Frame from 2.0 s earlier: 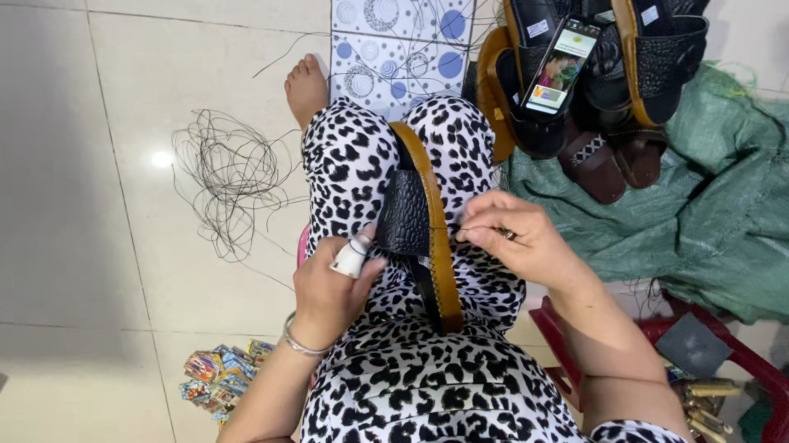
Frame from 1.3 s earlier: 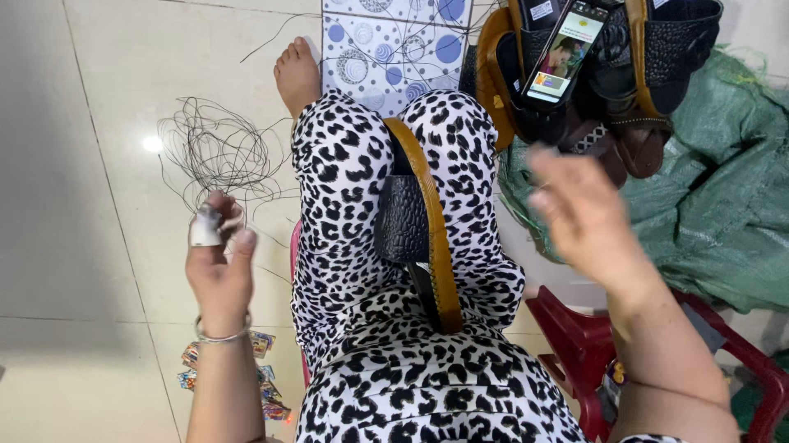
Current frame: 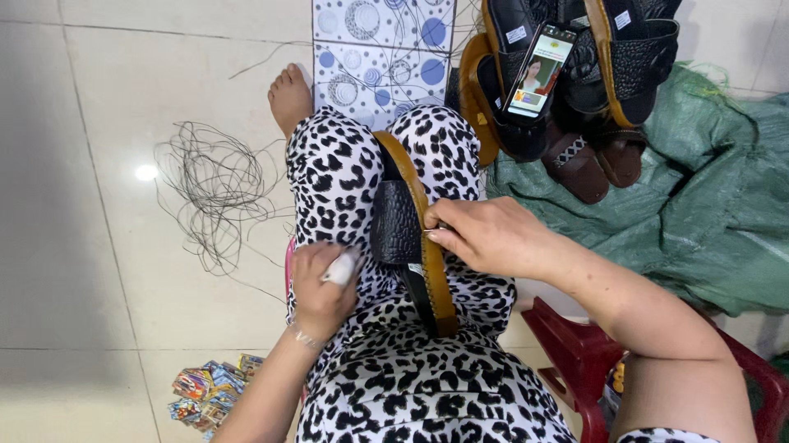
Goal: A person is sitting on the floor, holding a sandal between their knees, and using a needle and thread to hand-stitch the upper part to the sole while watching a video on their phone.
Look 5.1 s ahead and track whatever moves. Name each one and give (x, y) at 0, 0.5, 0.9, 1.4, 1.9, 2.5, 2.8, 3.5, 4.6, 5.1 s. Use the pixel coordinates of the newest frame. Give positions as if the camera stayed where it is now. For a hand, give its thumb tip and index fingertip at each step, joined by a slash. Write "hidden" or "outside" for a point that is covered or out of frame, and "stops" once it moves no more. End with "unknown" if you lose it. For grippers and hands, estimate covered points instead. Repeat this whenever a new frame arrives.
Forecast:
black slide sandal with tan sole: (412, 231) (409, 232) (408, 233) (403, 240) (407, 229) (441, 238) (444, 263) (423, 284) (426, 266) (426, 261)
stitching awl with wooden handle: (439, 229) (437, 230) (436, 231) (435, 233) (469, 233) (506, 233) hidden hidden hidden (489, 237)
left hand: (367, 267)/(355, 255) (396, 269)/(403, 270) (393, 275)/(396, 277) (381, 286)/(330, 236) (429, 276)/(390, 204) (409, 296)/(391, 234) (406, 318)/(382, 250) (415, 327)/(391, 278) (435, 294)/(409, 274) (433, 296)/(408, 276)
right hand: (430, 235)/(434, 230) (429, 239)/(432, 239) (628, 214)/(590, 176) (461, 243)/(436, 233) (451, 241)/(437, 229) (506, 232)/(502, 197) (505, 234)/(498, 214) (487, 265)/(495, 287) (484, 254)/(470, 223) (486, 248)/(479, 220)

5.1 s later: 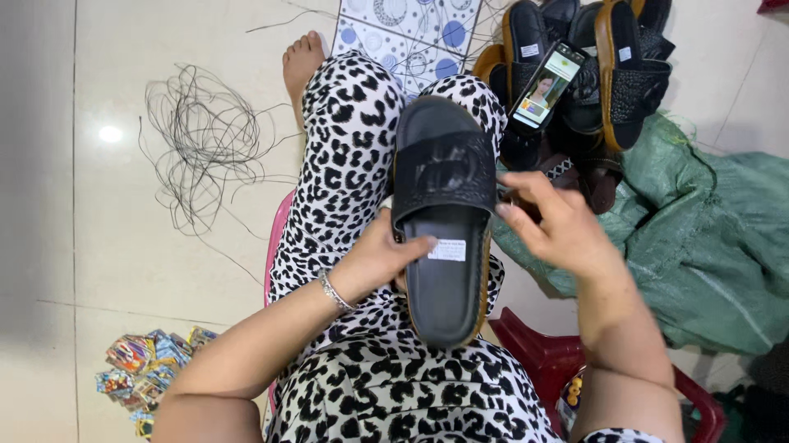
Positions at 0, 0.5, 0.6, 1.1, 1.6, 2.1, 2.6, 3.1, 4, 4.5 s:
black slide sandal with tan sole: (444, 219) (433, 198) (430, 195) stops
stitching awl with wooden handle: (508, 203) (473, 200) (471, 198) (489, 206) (506, 214) (524, 222) (522, 229) (514, 225) (498, 219) hidden
black sewing thread: hidden hidden hidden hidden hidden (463, 219) (468, 213) (453, 205) (291, 172) hidden
left hand: (448, 253)/(419, 238) (412, 269)/(411, 253) (413, 248)/(414, 243) (419, 234)/(416, 231) (427, 234)/(426, 242) (371, 251)/(381, 237) (368, 225)/(372, 204) (345, 235)/(349, 225) (112, 125)/(156, 147) (307, 174)/(266, 115)
right hand: (504, 214)/(501, 186) (470, 210)/(464, 191) (468, 211)/(460, 188) (482, 209)/(467, 193) (488, 216)/(470, 195) (495, 228)/(487, 226) (484, 231)/(479, 236) (491, 209)/(485, 207) (499, 189)/(478, 221) (543, 195)/(539, 158)

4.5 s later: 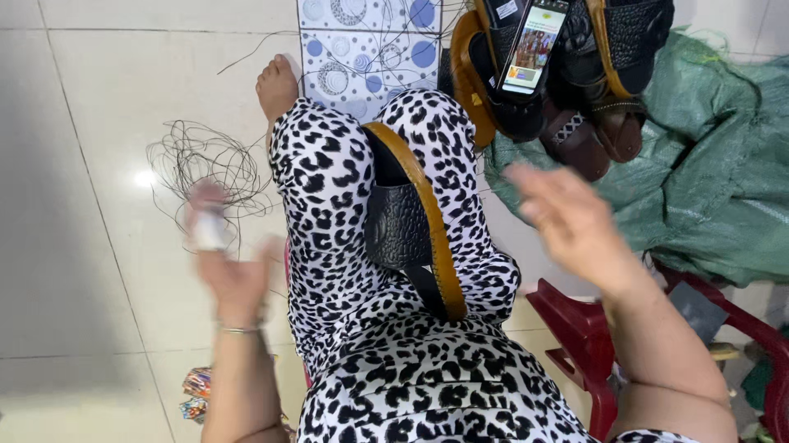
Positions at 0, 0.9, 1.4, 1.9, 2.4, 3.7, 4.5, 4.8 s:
black slide sandal with tan sole: (411, 224) (411, 225) (406, 224) (408, 224) (394, 219) (391, 219) (410, 226) (407, 222)
stitching awl with wooden handle: hidden hidden hidden (446, 235) hidden hidden (466, 236) (477, 239)
left hand: (283, 236)/(227, 195) (403, 262)/(377, 234) (404, 270)/(404, 272) (402, 256)/(402, 255) (403, 251)/(394, 248) (408, 250)/(403, 246) (405, 276)/(409, 288) (405, 273)/(406, 284)
right hand: (526, 209)/(514, 172) (435, 236)/(441, 229) (429, 237)/(440, 237) (469, 242)/(467, 246) (423, 237)/(425, 245) (418, 242)/(418, 238) (504, 270)/(490, 245) (493, 243)/(460, 232)

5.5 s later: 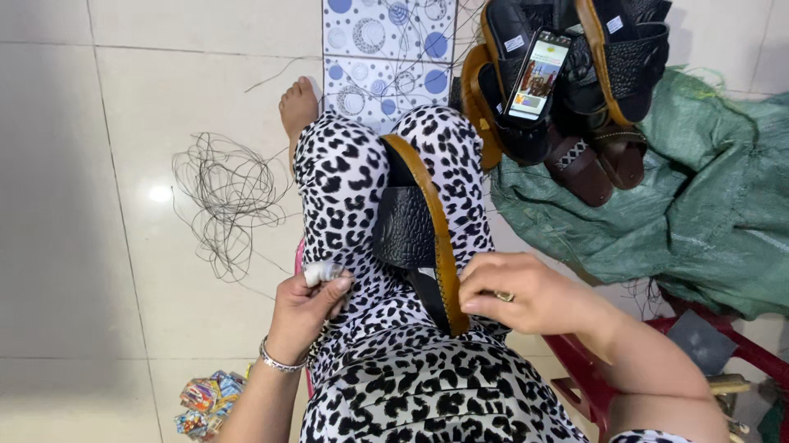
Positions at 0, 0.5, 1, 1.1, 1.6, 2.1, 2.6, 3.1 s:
stitching awl with wooden handle: (502, 295) hidden hidden hidden (505, 247) (553, 196) (455, 232) hidden
black sewing thread: (451, 256) (446, 228) (496, 217) (489, 221) (449, 241) hidden hidden hidden
left hand: (348, 284)/(350, 279) (317, 275)/(316, 270) (343, 287)/(338, 265) (380, 296)/(381, 290) (379, 290)/(358, 279) (323, 311)/(341, 285) (428, 294)/(396, 213) (455, 280)/(417, 214)
right hand: (467, 301)/(466, 304) (482, 230)/(473, 222) (708, 180)/(721, 170) (585, 180)/(587, 166) (481, 250)/(457, 263) (543, 164)/(545, 149) (479, 245)/(449, 228) (499, 247)/(458, 224)

